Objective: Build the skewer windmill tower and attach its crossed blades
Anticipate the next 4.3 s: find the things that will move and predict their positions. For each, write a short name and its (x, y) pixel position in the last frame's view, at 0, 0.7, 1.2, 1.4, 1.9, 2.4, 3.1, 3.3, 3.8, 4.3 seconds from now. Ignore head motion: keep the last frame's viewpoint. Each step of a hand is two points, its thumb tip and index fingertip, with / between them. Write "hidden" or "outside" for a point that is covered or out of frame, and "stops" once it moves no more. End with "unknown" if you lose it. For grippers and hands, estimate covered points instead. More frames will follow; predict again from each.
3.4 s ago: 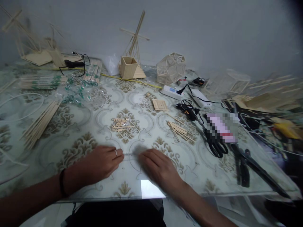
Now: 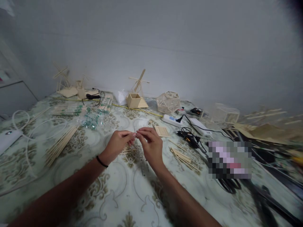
clear plastic ruler: (141, 156) (146, 134) (140, 145) (137, 146) (135, 146) hidden hidden hidden hidden hidden
bunch of short wooden sticks: (129, 151) (129, 151) (129, 151) (129, 151) (129, 151) (124, 150) (118, 147) (110, 136) (99, 132) (96, 132)
left hand: (137, 134)/(135, 142) (132, 147)/(133, 148) (125, 154)/(122, 137) (127, 156)/(125, 138) (133, 155)/(133, 137) (105, 133)/(102, 127) (93, 136)/(90, 142) (94, 138)/(91, 143) (92, 138)/(91, 143) (92, 136)/(93, 137)
right hand: (139, 133)/(136, 133) (146, 119)/(148, 115) (140, 138)/(140, 135) (136, 139)/(136, 136) (136, 139)/(134, 136) (124, 161)/(121, 141) (125, 149)/(119, 150) (113, 138)/(110, 137) (100, 131)/(98, 129) (100, 127)/(94, 128)

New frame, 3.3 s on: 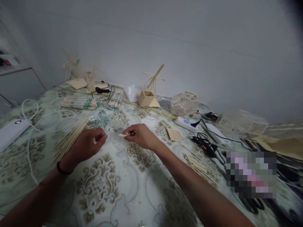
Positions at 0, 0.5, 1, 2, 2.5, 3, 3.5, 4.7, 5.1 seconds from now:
clear plastic ruler: hidden hidden hidden hidden hidden hidden hidden (148, 126) (140, 133)
bunch of short wooden sticks: (123, 135) (109, 129) (105, 128) stops
left hand: (106, 136)/(102, 142) (105, 136)/(103, 142) (105, 134)/(105, 135) (101, 128)/(100, 129) (100, 127)/(98, 127) (104, 130)/(102, 130) (104, 130)/(101, 134) (101, 128)/(93, 133) (96, 127)/(89, 130)
right hand: (126, 137)/(122, 136) (110, 129)/(108, 126) (112, 125)/(105, 124) (112, 157)/(102, 151) (135, 147)/(122, 138) (150, 145)/(144, 143) (154, 149)/(153, 148) (145, 122)/(142, 116) (137, 134)/(131, 128)

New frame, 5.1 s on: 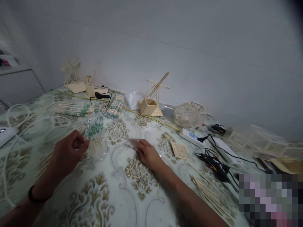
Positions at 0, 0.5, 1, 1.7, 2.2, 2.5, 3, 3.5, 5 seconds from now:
clear plastic ruler: (140, 148) (143, 134) (142, 127) (132, 119) (125, 113) (128, 121) (114, 112) (122, 133) (140, 144)
bundle of sticks in green-printed wrappers: (116, 105) (116, 105) (116, 105) (113, 100) (111, 98) (110, 96) (112, 97) (117, 102) (117, 112)
left hand: (89, 141)/(81, 144) (117, 114)/(118, 110) (116, 117)/(118, 111) (110, 101)/(111, 103) (107, 98)/(107, 98) (104, 94)/(105, 94) (107, 97)/(109, 96) (112, 104)/(114, 104) (91, 145)/(94, 130)
right hand: (136, 148)/(130, 140) (149, 140)/(144, 131) (145, 131)/(142, 123) (133, 114)/(130, 110) (119, 114)/(115, 111) (123, 122)/(118, 118) (109, 115)/(103, 112) (129, 132)/(120, 132) (146, 147)/(138, 141)

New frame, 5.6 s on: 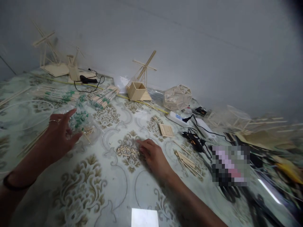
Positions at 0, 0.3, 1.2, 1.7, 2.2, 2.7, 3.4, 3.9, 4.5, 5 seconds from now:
clear plastic ruler: (137, 146) (116, 132) (127, 149) (148, 147) (139, 152) (137, 151) (130, 152) hidden hidden hidden
pile of tiny wooden offcuts: (127, 151) (127, 151) (130, 156) (130, 154) (130, 154) (129, 153) (125, 150) (124, 148) (119, 144) (86, 124)
left hand: (81, 131)/(75, 110) (76, 128)/(69, 107) (75, 128)/(73, 109) (77, 129)/(81, 117) (114, 167)/(121, 156) (125, 164)/(132, 150) (128, 155)/(128, 141) unknown
right hand: (142, 146)/(134, 140) (125, 132)/(116, 128) (133, 148)/(124, 148) (153, 148)/(147, 141) (143, 151)/(138, 144) (139, 151)/(135, 144) (134, 151)/(131, 144) (127, 151)/(125, 143) (122, 144)/(121, 136) (91, 119)/(89, 112)

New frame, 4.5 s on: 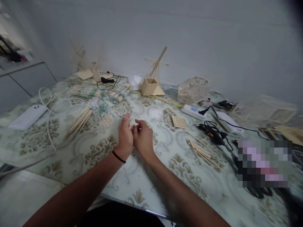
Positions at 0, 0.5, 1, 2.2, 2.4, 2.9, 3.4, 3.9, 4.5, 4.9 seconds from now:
clear plastic ruler: hidden hidden hidden (108, 112) (105, 113) (109, 114) (125, 117) (138, 119) (136, 134) (154, 128)
pile of tiny wooden offcuts: (133, 129) (108, 112) (105, 120) stops
left hand: (126, 119)/(130, 113) (94, 96)/(102, 91) (92, 98)/(97, 94) (94, 94)/(94, 89) (88, 90)/(94, 85) (102, 99)/(99, 94) (106, 105)/(106, 105) (105, 109)/(108, 109) (125, 126)/(129, 126) (126, 134)/(131, 136)
right hand: (135, 126)/(134, 121) (111, 106)/(109, 102) (108, 108)/(106, 103) (108, 100)/(108, 96) (106, 104)/(105, 100) (108, 103)/(107, 99) unknown

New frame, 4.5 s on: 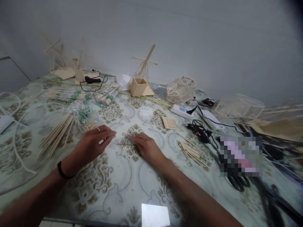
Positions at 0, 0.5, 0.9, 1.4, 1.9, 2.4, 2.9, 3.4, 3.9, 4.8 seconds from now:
clear plastic ruler: (127, 142) (146, 133) (148, 146) (144, 141) (121, 145) (113, 144) (117, 140) (129, 133) (136, 140) hidden
left hand: (113, 137)/(118, 137) (115, 144)/(122, 146) (117, 146)/(123, 146) (122, 147)/(128, 145) (111, 136)/(118, 137) (108, 132)/(112, 133) (110, 133)/(116, 133) (109, 133)/(116, 133) (115, 140)/(115, 144) (118, 170)/(114, 173)
right hand: (135, 141)/(128, 139) (151, 131)/(145, 129) (154, 146)/(147, 144) (148, 143)/(143, 135) (126, 143)/(119, 136) (116, 141)/(107, 143) (128, 138)/(117, 138) (135, 135)/(127, 131) (142, 140)/(135, 134) (165, 129)/(161, 118)

